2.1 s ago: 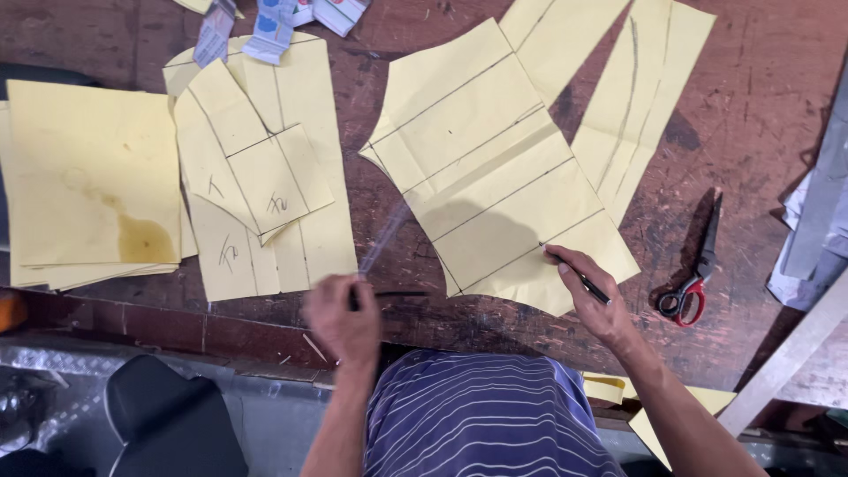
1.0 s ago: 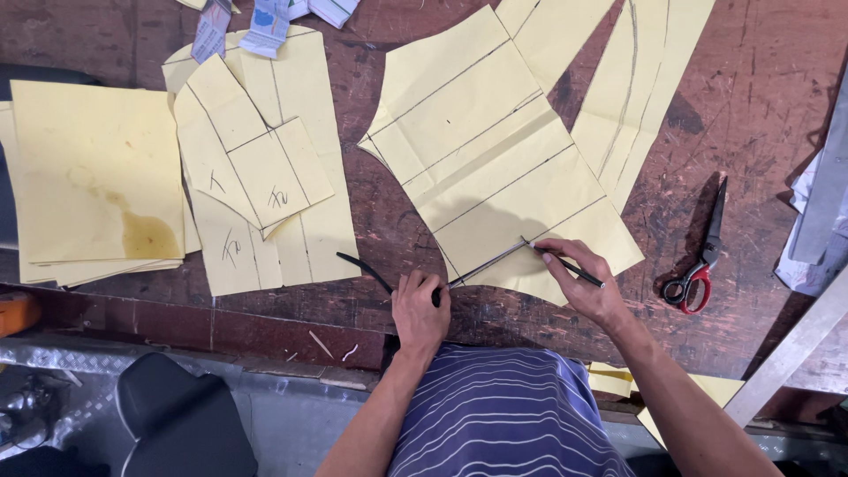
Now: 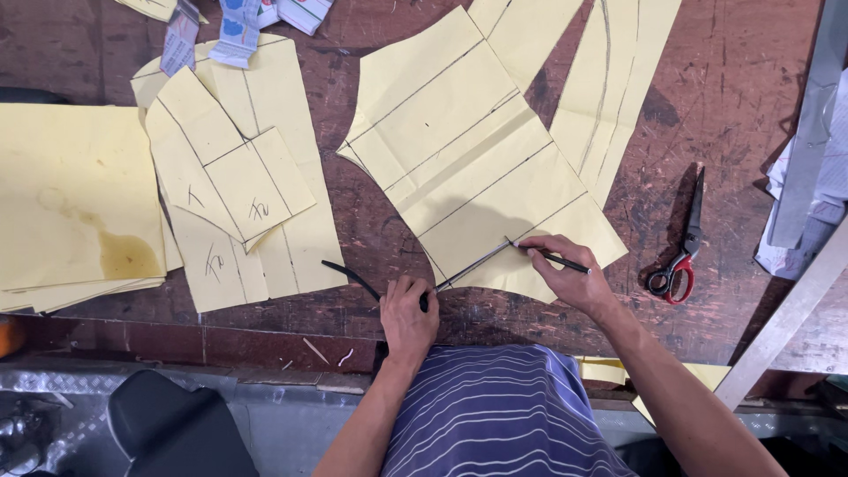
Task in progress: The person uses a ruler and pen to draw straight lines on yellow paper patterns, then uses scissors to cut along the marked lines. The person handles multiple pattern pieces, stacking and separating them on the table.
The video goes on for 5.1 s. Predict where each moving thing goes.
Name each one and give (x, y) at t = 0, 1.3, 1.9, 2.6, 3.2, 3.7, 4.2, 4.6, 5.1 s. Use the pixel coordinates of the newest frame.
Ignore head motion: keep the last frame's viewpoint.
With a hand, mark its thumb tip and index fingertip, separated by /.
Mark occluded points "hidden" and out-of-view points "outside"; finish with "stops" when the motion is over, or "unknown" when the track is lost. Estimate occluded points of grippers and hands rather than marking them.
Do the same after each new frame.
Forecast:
black tape measure: (423, 301) (387, 295) (367, 292) stops
black pencil: (554, 258) hidden hidden (640, 405) (580, 371) stops
long tan ruler: (787, 319) (797, 336) (821, 404) (501, 247) (529, 273) (521, 267) stops
left hand: (431, 295)/(428, 295) (405, 276)/(375, 252) (471, 263)/(459, 214) (449, 224)/(432, 190) (473, 241)/(423, 173) stops
right hand: (532, 258)/(522, 245) (789, 358)/(813, 378) (796, 432)/(768, 416) (609, 393)/(626, 382) (551, 364)/(568, 339) (548, 365)/(562, 338) stops

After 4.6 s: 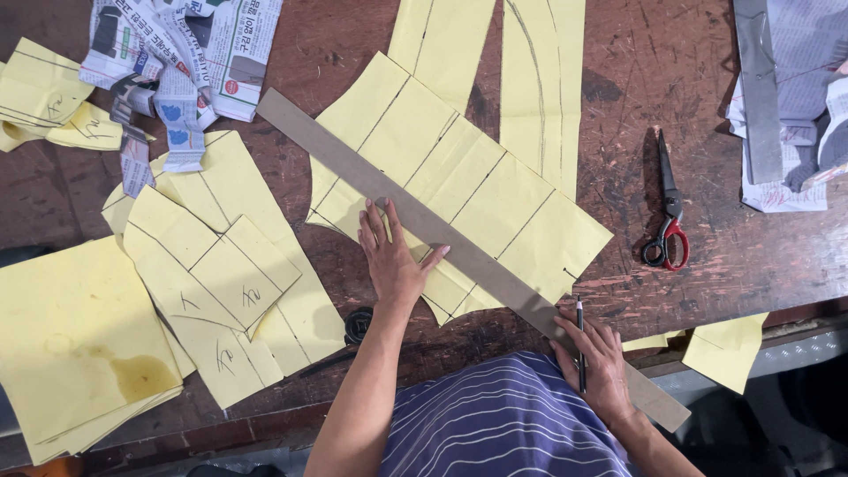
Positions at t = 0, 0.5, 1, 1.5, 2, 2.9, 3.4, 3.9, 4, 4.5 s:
black pencil: (580, 344) (581, 344) (581, 346) (582, 347) (583, 347) (544, 279) (544, 281) (540, 277) (539, 278) (436, 198)
long tan ruler: (473, 260) (473, 259) (471, 257) (468, 257) (467, 257) (458, 252) (445, 244) (441, 242) (438, 241) (445, 247)
right hand: (555, 347)/(559, 316) (556, 345)/(558, 317) (555, 345)/(557, 321) (556, 347)/(558, 322) (556, 347)/(558, 324) (526, 282)/(516, 264) (525, 285)/(514, 266) (521, 282)/(509, 264) (520, 282)/(508, 264) (420, 204)/(411, 193)

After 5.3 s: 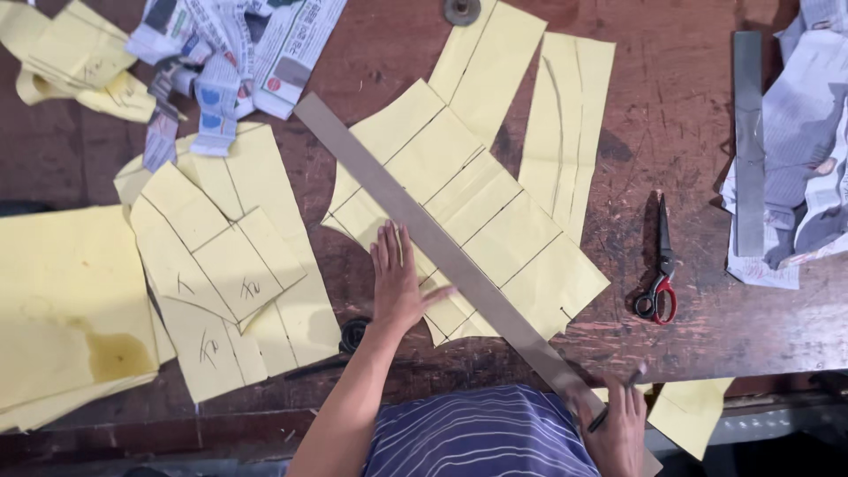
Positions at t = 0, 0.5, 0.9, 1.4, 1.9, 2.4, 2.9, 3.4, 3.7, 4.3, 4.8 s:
black pencil: (617, 397) (712, 401) (812, 396) (819, 366) (628, 229) (673, 177) (684, 256) (691, 231) (767, 155) (642, 289) (567, 304)
long tan ruler: (477, 285) (583, 268) (709, 202) (751, 196) (843, 182) stops
large yellow pattern piece with parallel lines: (457, 215) (457, 215) (457, 215) (457, 215) (473, 246) (484, 191) (526, 216) (518, 209) (520, 181) (492, 247) (494, 250)
left hand: (457, 290)/(401, 226) (465, 296)/(424, 231) (482, 288)/(444, 231) (497, 291)/(454, 242) (511, 304)/(480, 264) (470, 280)/(464, 250) (534, 306)/(465, 258) (525, 298)/(491, 245) (497, 274)/(446, 202) (490, 344)/(454, 320) (493, 345)/(446, 324)
right hand: (576, 391)/(601, 368) (654, 392)/(696, 372) (751, 374)/(805, 371) (757, 359)/(803, 341) (602, 235)/(603, 209) (623, 213)/(620, 180) (648, 271)/(644, 249) (656, 227)/(650, 211) (707, 172)/(707, 153) (611, 288)/(608, 268) (549, 322)/(536, 287)

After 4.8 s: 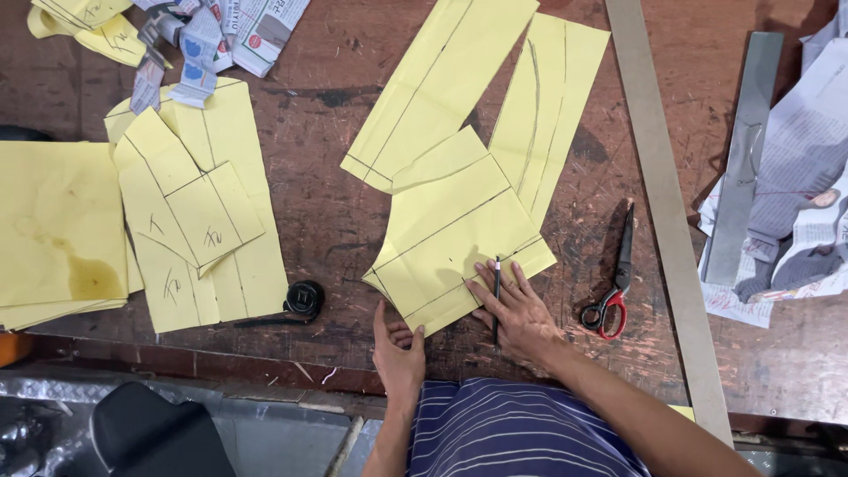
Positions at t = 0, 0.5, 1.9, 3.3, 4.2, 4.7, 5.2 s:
black pencil: (497, 299) (494, 298) (499, 292) (570, 237) (583, 231) (610, 218) (454, 176)
large yellow pattern piece with parallel lines: (457, 238) (452, 246) (452, 256) (454, 255) (468, 229) stops
notched yellow pattern piece with handwriting: (183, 195) (183, 195) (183, 195) (183, 195) (183, 195) (182, 202) outside
left hand: (421, 327)/(379, 300) (427, 340)/(371, 309) (403, 318)/(382, 305) (485, 327)/(462, 290) (472, 306)/(465, 276) (244, 265)/(234, 250) outside
right hand: (476, 315)/(468, 277) (473, 317)/(464, 280) (477, 310)/(471, 276) (544, 246)/(547, 208) (558, 241)/(556, 209) (581, 216)/(588, 200) (433, 184)/(426, 151)

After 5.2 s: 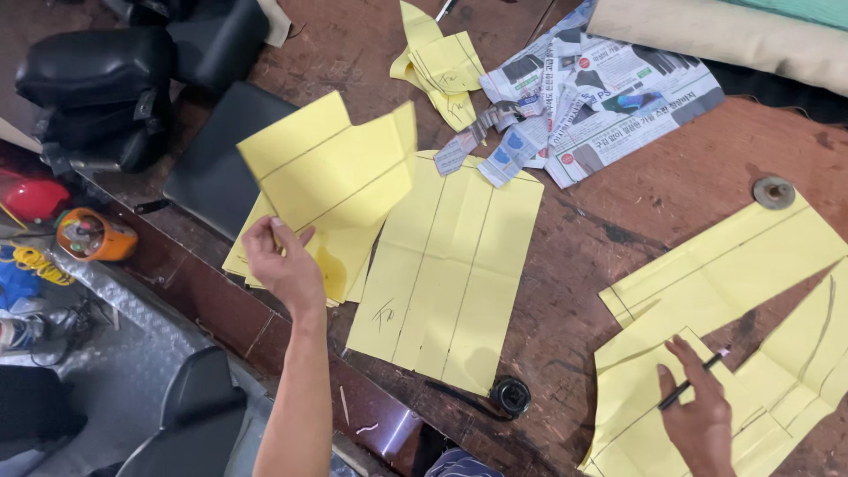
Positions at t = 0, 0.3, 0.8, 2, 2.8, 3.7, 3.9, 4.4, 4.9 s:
black pencil: (693, 378) (664, 338) (668, 353) outside outside outside stops
notched yellow pattern piece with handwriting: (329, 166) (304, 141) (415, 207) (317, 258) stops
small squarish yellow pattern piece: (448, 64) (448, 64) (448, 64) outside outside outside outside stops
left hand: (280, 224)/(278, 218) (283, 216)/(277, 208) (435, 274)/(426, 261) outside outside outside outside outside outside
right hand: (661, 369)/(673, 342) (633, 332)/(640, 303) (638, 346)/(645, 320) outside outside outside stops

